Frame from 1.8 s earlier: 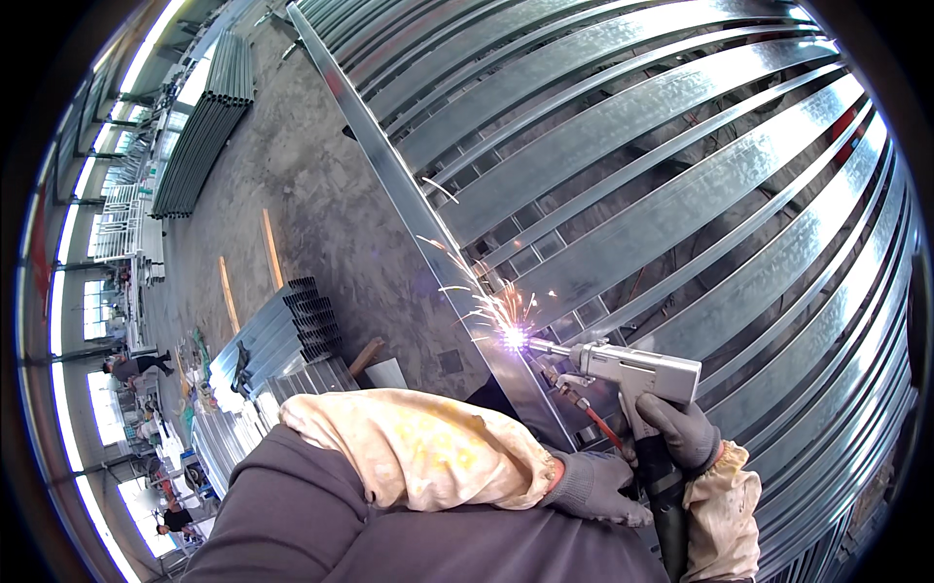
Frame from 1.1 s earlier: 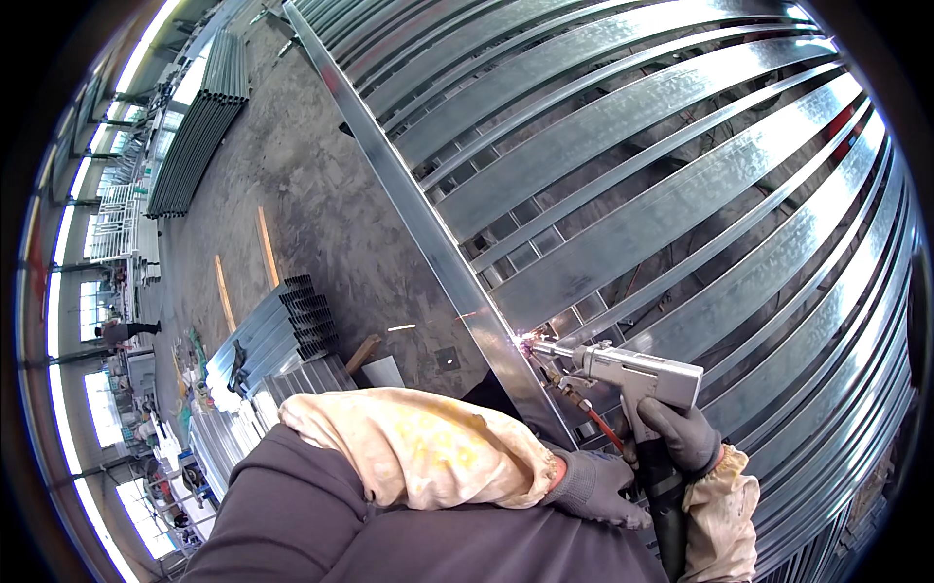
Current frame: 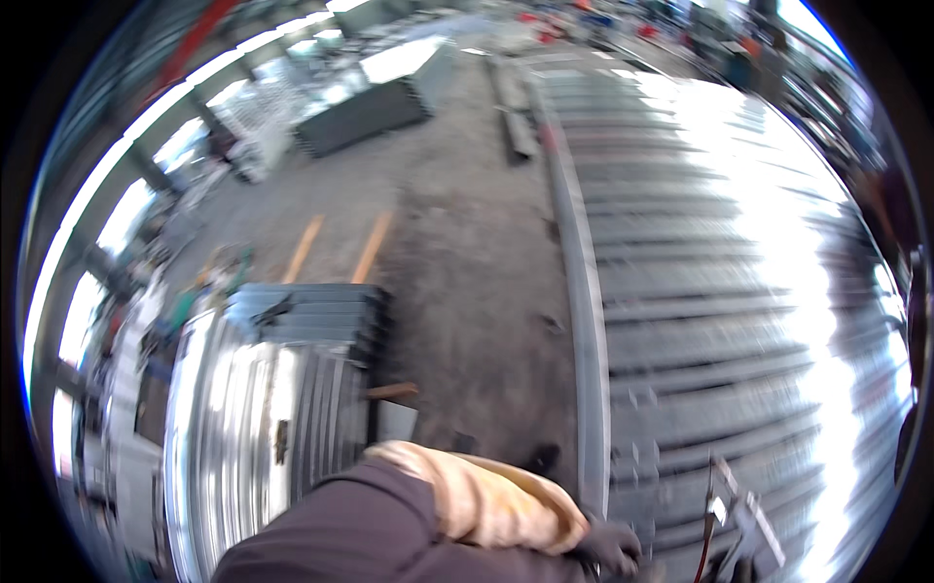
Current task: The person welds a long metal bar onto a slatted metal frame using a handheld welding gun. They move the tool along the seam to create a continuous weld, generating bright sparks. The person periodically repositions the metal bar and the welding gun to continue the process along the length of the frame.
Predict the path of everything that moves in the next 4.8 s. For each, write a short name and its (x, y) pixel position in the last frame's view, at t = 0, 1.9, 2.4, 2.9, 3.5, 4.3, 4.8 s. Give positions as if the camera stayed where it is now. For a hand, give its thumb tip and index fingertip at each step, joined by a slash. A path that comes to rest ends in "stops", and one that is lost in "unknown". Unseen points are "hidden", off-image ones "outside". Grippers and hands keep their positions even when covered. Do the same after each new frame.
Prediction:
silver handheld welding gun with hose: (753, 531) hidden hidden hidden (714, 526) (684, 507) (685, 507)
left hand: (631, 574)/(631, 564) (602, 540)/(611, 531) (597, 555)/(610, 544) (585, 466)/(560, 448) (577, 465)/(564, 460) stops

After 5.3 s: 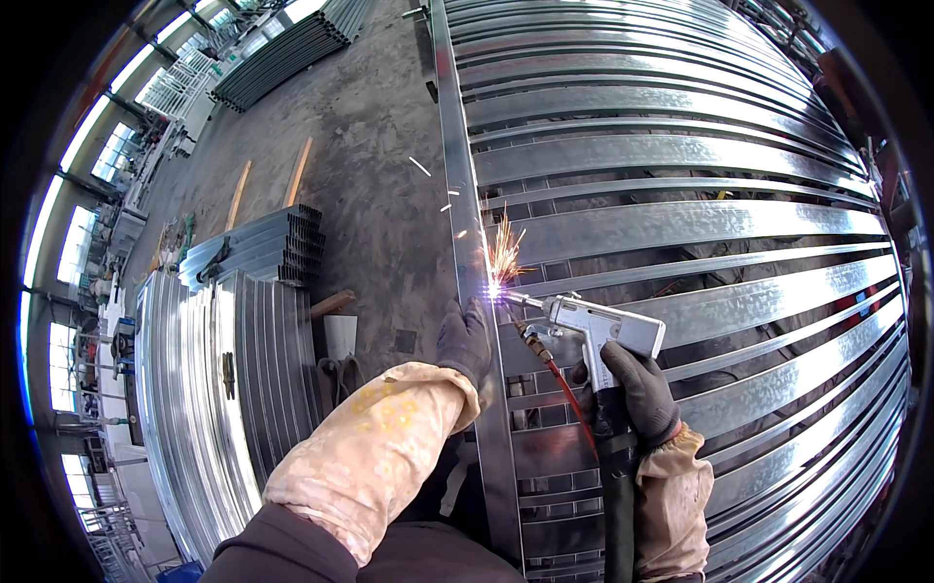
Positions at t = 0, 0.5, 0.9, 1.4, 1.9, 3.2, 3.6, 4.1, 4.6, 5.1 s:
silver handheld welding gun with hose: (604, 326) (606, 330) (605, 332) (606, 333) (609, 344) (612, 347) (613, 347) (612, 349) (614, 351) (621, 354)
left hand: (470, 302)/(464, 304) (472, 299)/(464, 298) (471, 297)/(462, 299) (471, 296)/(458, 292) (476, 288)/(462, 287) (478, 283)/(463, 286) (476, 281)/(460, 280) (481, 276)/(467, 283) (480, 272)/(468, 288) (480, 268)/(474, 286)
right hand: (607, 346)/(588, 355) (609, 349)/(590, 359) (609, 350)/(588, 372) (611, 352)/(589, 364) (613, 362)/(593, 371) (614, 365)/(593, 388) (614, 368)/(595, 386) (616, 368)/(595, 391) (619, 369)/(596, 391) (620, 377)/(604, 377)

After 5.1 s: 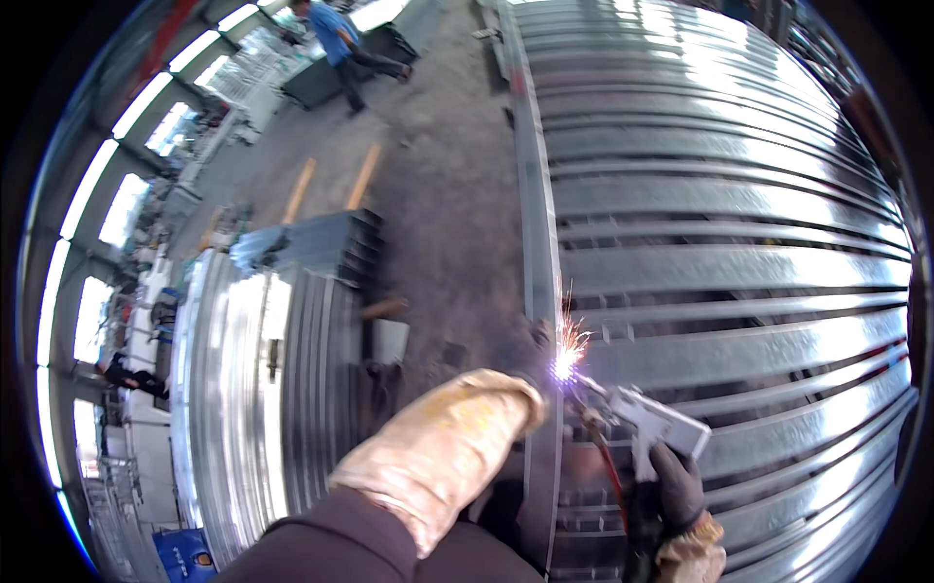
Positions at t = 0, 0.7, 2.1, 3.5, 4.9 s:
silver handheld welding gun with hose: (657, 423) (657, 419) (648, 518) stops
left hand: (534, 317)/(526, 332) (541, 314)/(519, 312) (528, 354)/(513, 351) (524, 340)/(515, 340) (523, 335)/(514, 339)
right hand: (653, 445)/(637, 442) (664, 444)/(651, 433) (646, 536)/(621, 540) (636, 536)/(615, 540) (631, 541)/(613, 542)

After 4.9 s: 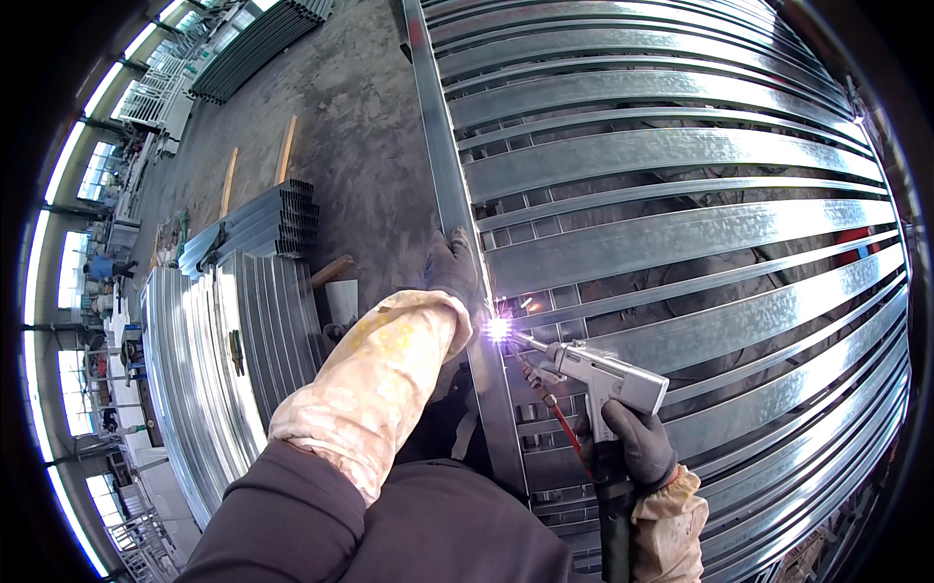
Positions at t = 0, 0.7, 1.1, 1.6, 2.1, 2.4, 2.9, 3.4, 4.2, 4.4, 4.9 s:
silver handheld welding gun with hose: (610, 377) (610, 383) (610, 389) (610, 391) (609, 394) (610, 395) (608, 397) (610, 399) (611, 404) stops
right hand: (607, 406)/(588, 413) (611, 406)/(590, 410) (613, 411)/(590, 417) (606, 421)/(592, 410) (608, 418)/(590, 423) (606, 423)/(592, 416) (604, 426)/(589, 415) (605, 426)/(589, 436) stops

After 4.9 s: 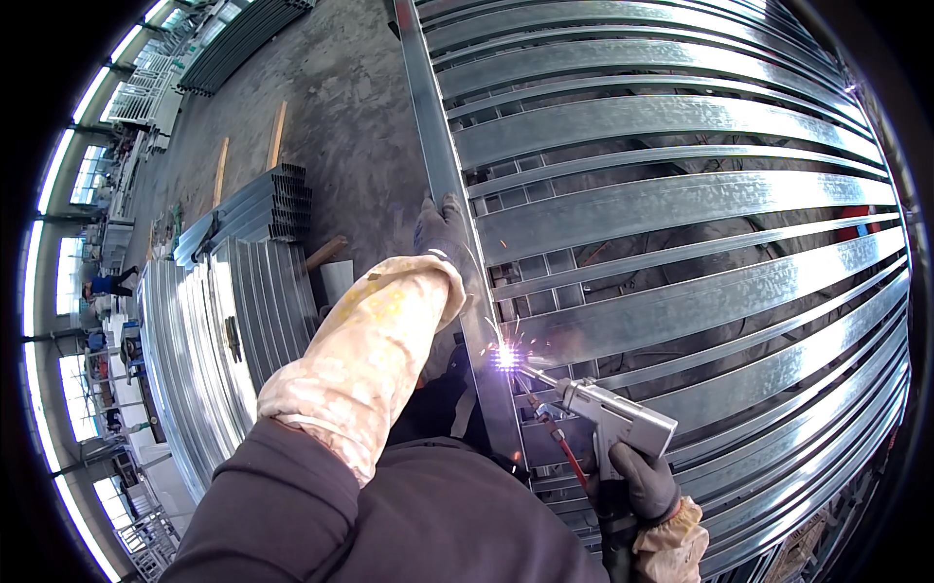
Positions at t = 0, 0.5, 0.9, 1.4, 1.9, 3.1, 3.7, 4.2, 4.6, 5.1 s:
silver handheld welding gun with hose: (620, 417) (621, 421) (621, 424) (619, 428) (620, 441) (614, 444) (615, 449) (618, 457) (746, 503) hidden
right hand: (615, 446)/(595, 448) (614, 453)/(596, 446) (618, 449)/(596, 458) (616, 454)/(594, 460) (617, 468)/(601, 446) (611, 470)/(594, 454) (612, 472)/(592, 469) (613, 484)/(600, 461) (734, 534)/(720, 514) unknown

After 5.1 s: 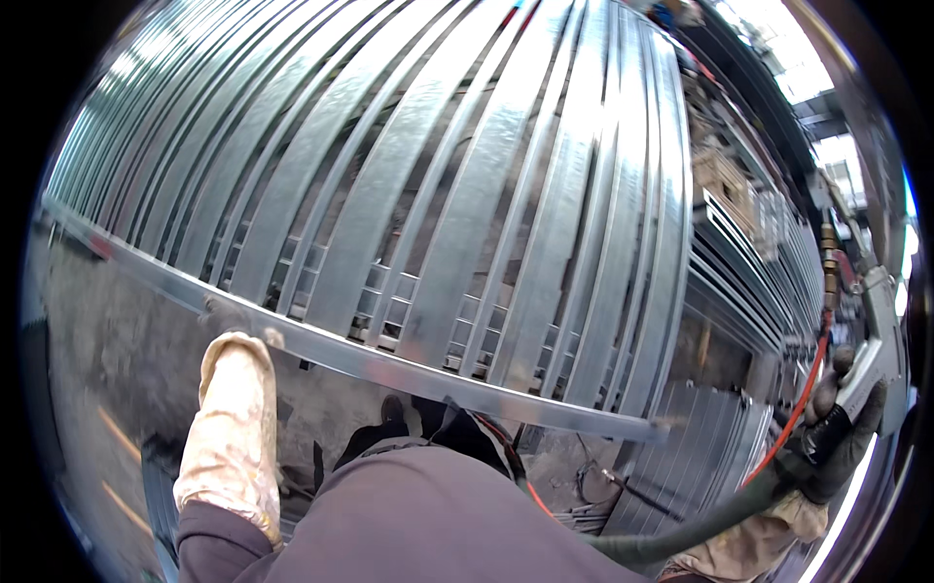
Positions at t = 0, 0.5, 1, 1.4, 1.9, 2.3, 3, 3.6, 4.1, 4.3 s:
silver handheld welding gun with hose: (880, 332) hidden outside (818, 516) (846, 473) (864, 411) (775, 372) (607, 280) (571, 277) (568, 266)
left hand: (207, 290)/(218, 304) (214, 268)/(220, 283) (214, 284)/(212, 293) (456, 449)/(439, 433) (680, 499)/(694, 474) (713, 492)/(718, 468) (687, 514)/(673, 501) (668, 430)/(651, 436) (649, 428)/(634, 436) (648, 420)/(632, 428)

